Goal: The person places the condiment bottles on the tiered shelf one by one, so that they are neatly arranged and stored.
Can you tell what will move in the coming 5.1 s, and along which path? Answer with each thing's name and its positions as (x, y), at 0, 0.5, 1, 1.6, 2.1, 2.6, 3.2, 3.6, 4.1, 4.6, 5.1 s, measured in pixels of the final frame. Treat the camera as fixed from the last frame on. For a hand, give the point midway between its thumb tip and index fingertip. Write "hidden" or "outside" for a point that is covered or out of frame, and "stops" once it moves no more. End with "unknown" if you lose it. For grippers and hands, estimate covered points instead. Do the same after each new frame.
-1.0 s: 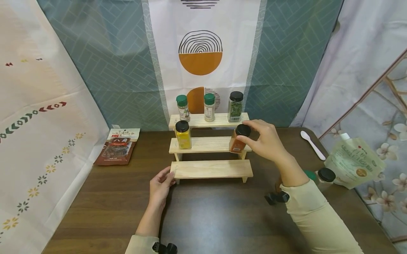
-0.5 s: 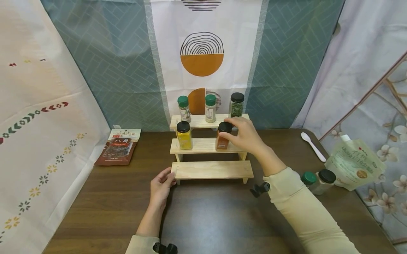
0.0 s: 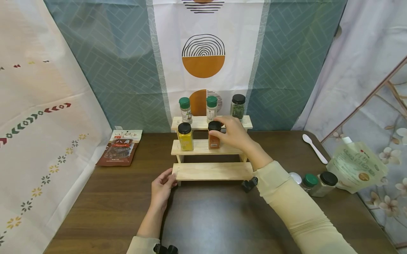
orange-brown spice jar with silver lid: (293, 181) (293, 181) (293, 181) (293, 181) (293, 181) (289, 184) (286, 175) (280, 161) (269, 149) (259, 142) (246, 138)
right hand: (209, 126) (217, 126) (242, 146) (267, 157) (281, 170) (287, 181) (286, 171) (280, 157) (269, 143) (258, 135) (244, 130)

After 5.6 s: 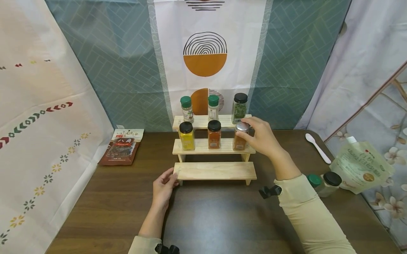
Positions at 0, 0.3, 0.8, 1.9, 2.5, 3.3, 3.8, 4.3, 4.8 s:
small green-capped bottle with red and white label: (312, 183) (312, 183) (312, 183) (312, 183) (307, 187) (301, 182) (278, 174) (261, 169) (243, 165)
right hand: (236, 128) (241, 130) (262, 141) (297, 164) (305, 174) (299, 175) (276, 169) (255, 165) (239, 159)

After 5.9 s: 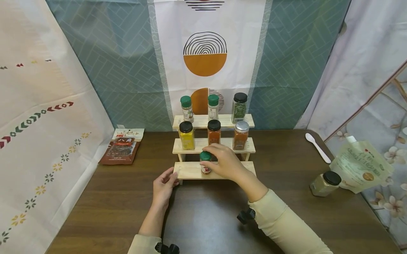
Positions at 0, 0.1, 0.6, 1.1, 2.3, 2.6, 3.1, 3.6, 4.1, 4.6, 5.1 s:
beige spice jar with black lid: (326, 183) (326, 183) (326, 183) (326, 183) (326, 183) (326, 183) (327, 185) (322, 183) (304, 172) (279, 163) (254, 162)
right hand: (199, 157) (197, 158) (202, 158) (225, 157) (297, 160) (312, 166) (320, 180) (316, 179) (298, 167) (273, 159) (247, 159)

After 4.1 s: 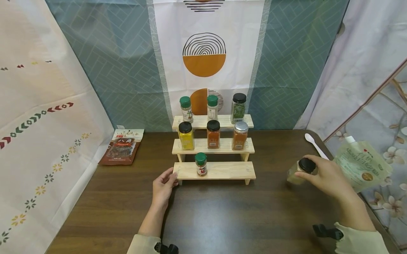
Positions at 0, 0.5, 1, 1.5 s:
beige spice jar with black lid: (301, 171) (276, 162) (251, 162) (233, 162)
right hand: (297, 167) (272, 160) (246, 159) (228, 159)

